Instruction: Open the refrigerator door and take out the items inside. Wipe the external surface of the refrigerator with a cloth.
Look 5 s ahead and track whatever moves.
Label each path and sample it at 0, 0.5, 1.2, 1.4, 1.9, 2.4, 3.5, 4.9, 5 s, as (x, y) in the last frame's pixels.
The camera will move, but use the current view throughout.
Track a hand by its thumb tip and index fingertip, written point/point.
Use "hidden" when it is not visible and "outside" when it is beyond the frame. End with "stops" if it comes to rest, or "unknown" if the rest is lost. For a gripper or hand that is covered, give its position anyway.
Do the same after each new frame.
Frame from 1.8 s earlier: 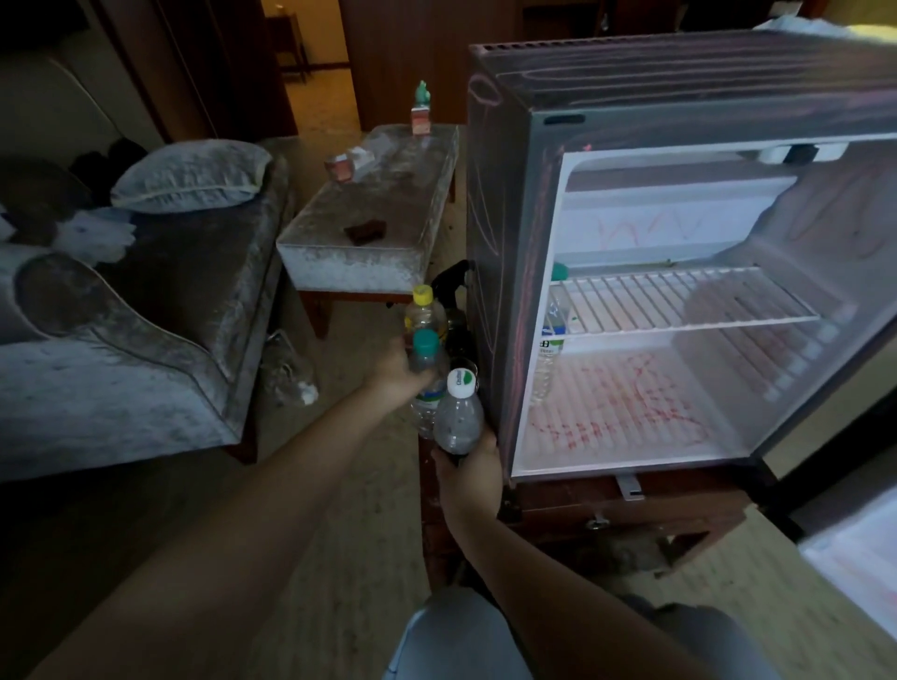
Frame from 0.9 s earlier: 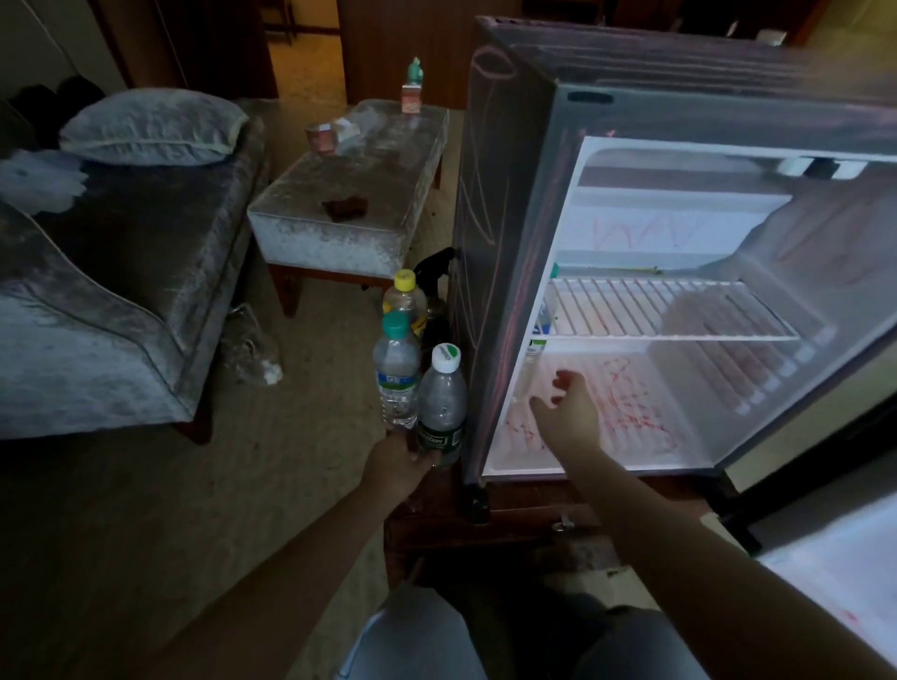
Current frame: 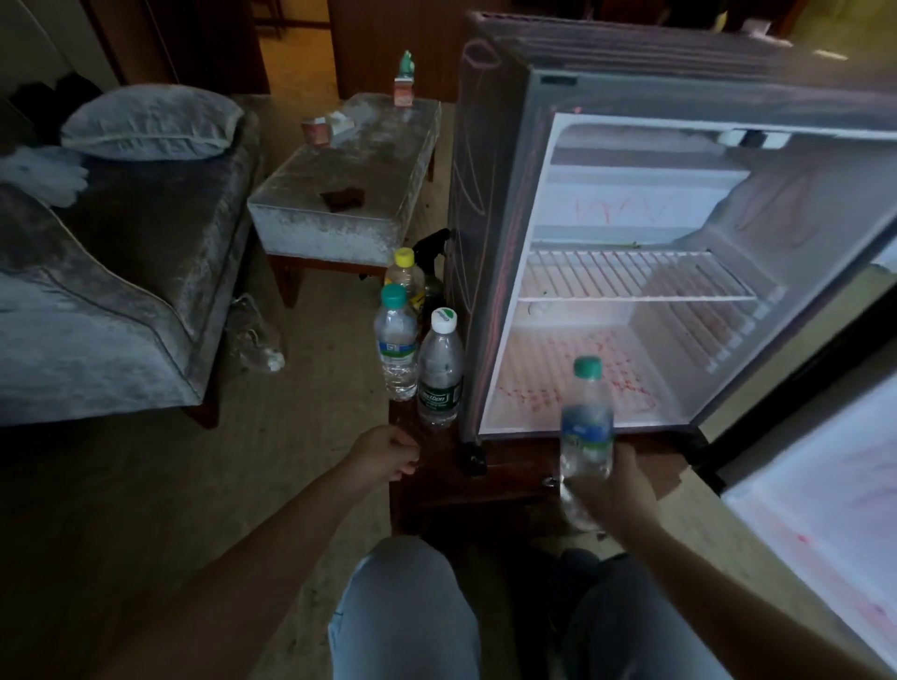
clear water bottle with green cap and blue label: (586, 442) (390, 413) (411, 393) stops
mini fridge door with pink scribbles: (820, 477) (820, 477) (820, 477) (820, 477) outside outside (740, 172) hidden hidden
left hand: (417, 452)/(417, 449) (409, 445)/(392, 389) (401, 453)/(399, 442) (482, 466)/(475, 469) (800, 546)/(795, 531) (847, 453)/(834, 434) outside (154, 21)/(163, 30) (169, 32)/(176, 37)
right hand: (568, 478)/(598, 460) (378, 470)/(413, 418) (561, 471)/(574, 437) (711, 461)/(726, 419) outside outside (593, 179)/(659, 129) (226, 87)/(234, 99) (246, 105)/(250, 117)

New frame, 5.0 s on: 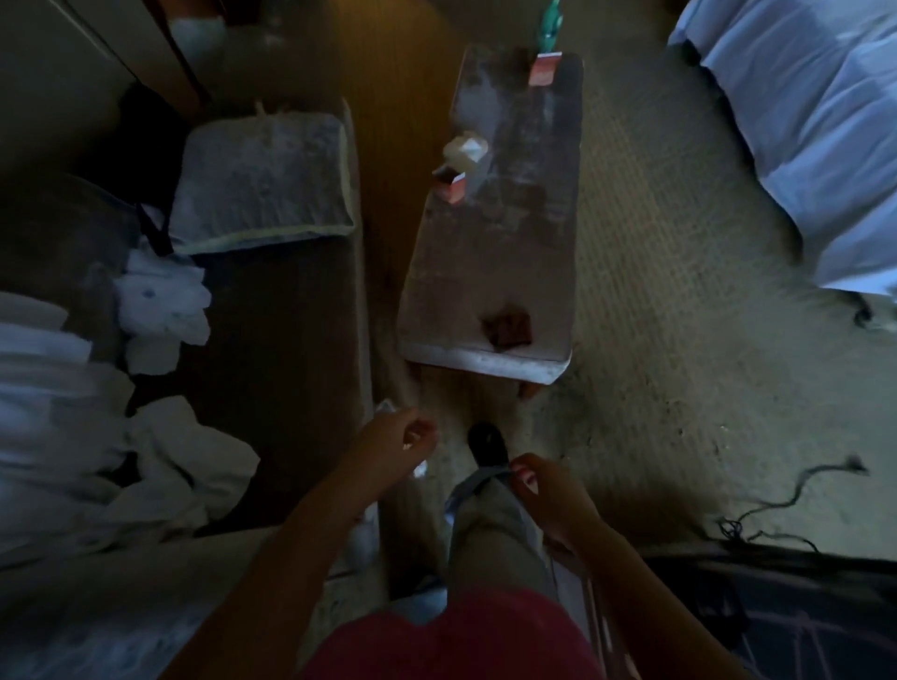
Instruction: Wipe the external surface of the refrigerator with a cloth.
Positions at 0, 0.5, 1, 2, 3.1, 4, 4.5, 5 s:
brown cloth: (506, 328) (506, 328) (500, 329) (416, 402) hidden hidden hidden hidden
left hand: (435, 439)/(438, 432) (453, 284)/(447, 287) (441, 302)/(433, 315) (359, 402)/(362, 372) unknown
right hand: (511, 478)/(507, 473) (516, 329)/(516, 330) (499, 337)/(496, 319) (434, 411)/(436, 383) unknown

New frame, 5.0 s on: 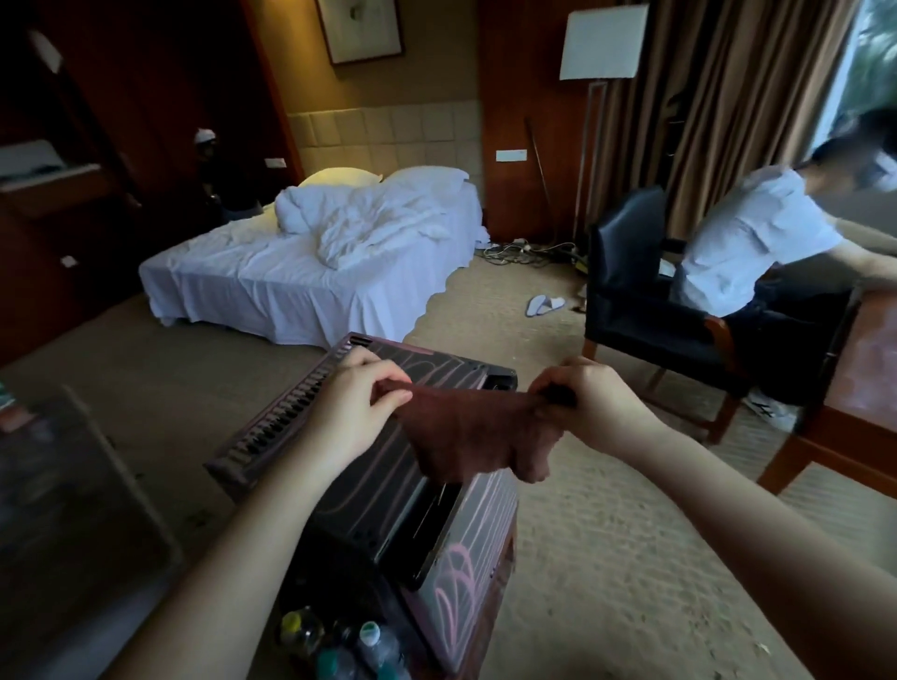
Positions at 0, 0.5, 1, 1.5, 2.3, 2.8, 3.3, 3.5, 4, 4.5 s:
brown cloth: (476, 432) (444, 370) (448, 345) (487, 337) (481, 365) (451, 431) (487, 374) (479, 383) (472, 405) (484, 368)
left hand: (401, 392)/(407, 382) (370, 322)/(360, 304) (408, 347)/(416, 332) (449, 344)/(453, 344) (419, 487)/(399, 490) (403, 485)/(389, 484) (390, 515)/(380, 513) (383, 506)/(373, 507) (391, 492)/(382, 497) (389, 498)/(379, 503)
right hand: (540, 412)/(530, 391) (493, 301)/(491, 293) (488, 344)/(465, 322) (488, 308)/(497, 310) (503, 384)/(479, 370) (464, 456)/(454, 453) (486, 382)/(481, 382) (481, 396)/(472, 396) (467, 419)/(458, 414) (488, 386)/(487, 383)

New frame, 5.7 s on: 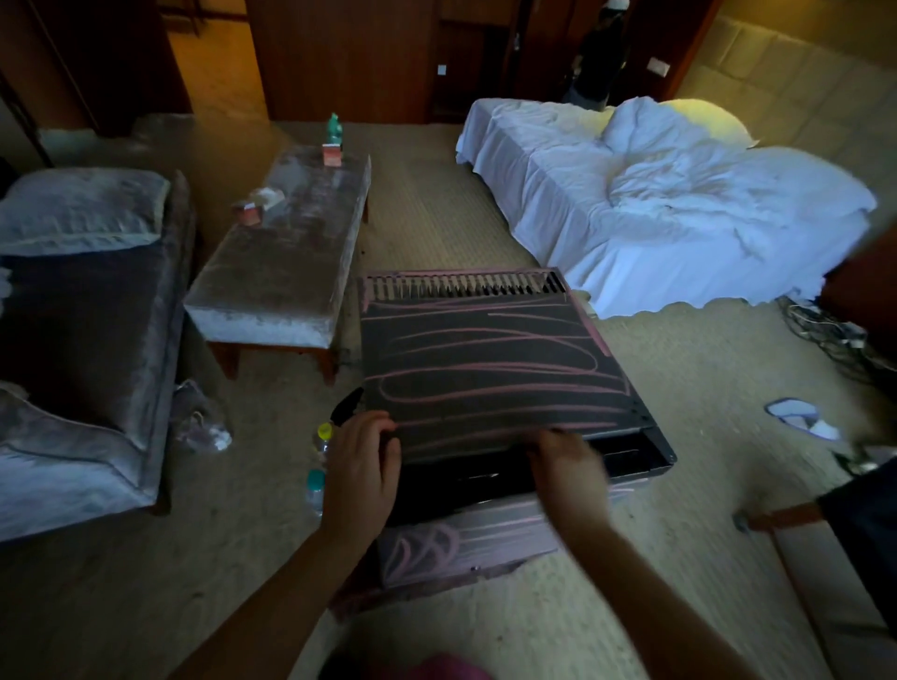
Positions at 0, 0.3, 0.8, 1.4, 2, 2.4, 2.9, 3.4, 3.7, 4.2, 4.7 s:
brown cloth: (549, 443) (592, 439) (394, 471) (389, 472) (629, 437) (644, 422) (636, 429) (642, 417) (625, 419) (613, 413) (606, 406)
left hand: (392, 436)/(392, 431) (351, 433)/(354, 424) (321, 453)/(327, 442) (337, 440)/(341, 434) (383, 446)/(386, 437) (471, 431)/(467, 420) (468, 435)/(444, 423) (467, 437)/(438, 425) stops
right hand: (535, 467)/(528, 459) (584, 455)/(581, 448) (395, 484)/(390, 483) (387, 478)/(383, 476) (620, 436)/(623, 432) (638, 430)/(639, 419) (632, 447)/(619, 428) (629, 432)/(633, 406) (615, 438)/(619, 398) (616, 418)/(600, 402) (605, 412)/(591, 398)

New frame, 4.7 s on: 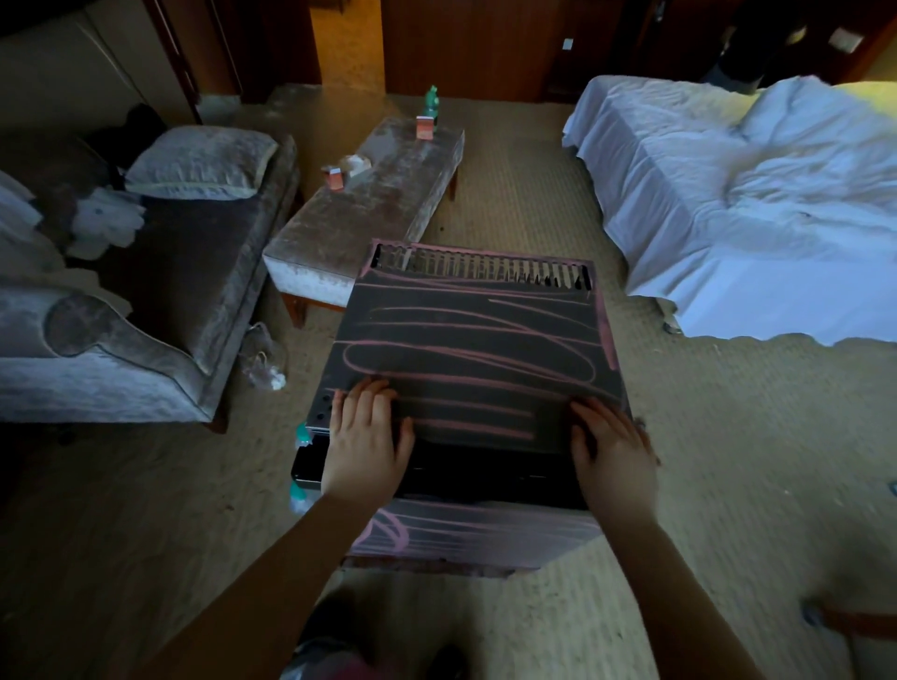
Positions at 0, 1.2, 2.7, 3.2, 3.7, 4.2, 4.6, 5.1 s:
brown cloth: (586, 425) (449, 412) (310, 408) (360, 382) (615, 421) (614, 381) (597, 374) (590, 329)
left hand: (403, 419)/(390, 402) (362, 398)/(357, 387) (264, 375)/(286, 374) (311, 363)/(325, 358) (417, 368)/(420, 350) (503, 369)/(504, 336) (489, 362)/(485, 333) (497, 365)/(499, 344)
right hand: (579, 431)/(575, 412) (438, 429)/(434, 416) (283, 427)/(283, 415) (343, 393)/(348, 380) (610, 421)/(609, 401) (601, 384)/(598, 362) (586, 383)/(584, 362) (579, 329)/(584, 310)

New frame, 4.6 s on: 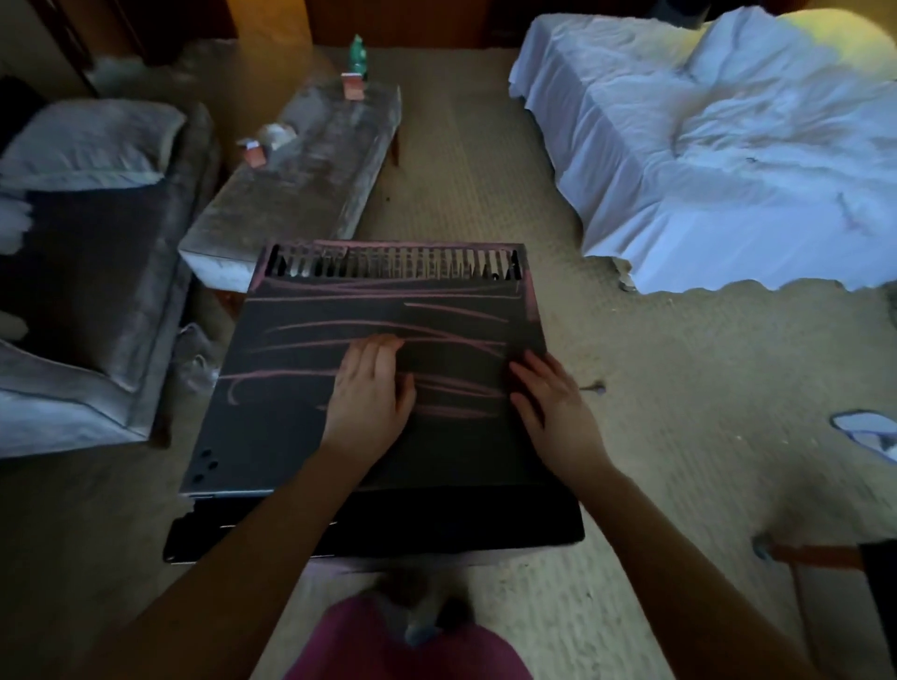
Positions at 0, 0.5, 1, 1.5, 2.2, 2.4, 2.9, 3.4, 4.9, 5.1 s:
brown cloth: (526, 381) (519, 327) (525, 386) (511, 291) (503, 250) (513, 306) (498, 247) (334, 241) (288, 271) (425, 268)
left hand: (404, 381)/(396, 349) (412, 385)/(414, 359) (414, 378)/(408, 346) (410, 372)/(391, 345) (401, 373)/(374, 349) (402, 370)/(377, 346) (359, 339)/(337, 329) (209, 328)/(203, 318) (238, 301)/(237, 296) (257, 298)/(254, 287)
right hand: (514, 394)/(512, 367) (506, 329)/(513, 304) (513, 392)/(519, 360) (500, 302)/(497, 281) (495, 259)/(488, 245) (513, 324)/(499, 301) (473, 244)/(471, 243) (294, 234)/(295, 225) (286, 280)/(275, 281) (421, 278)/(406, 272)

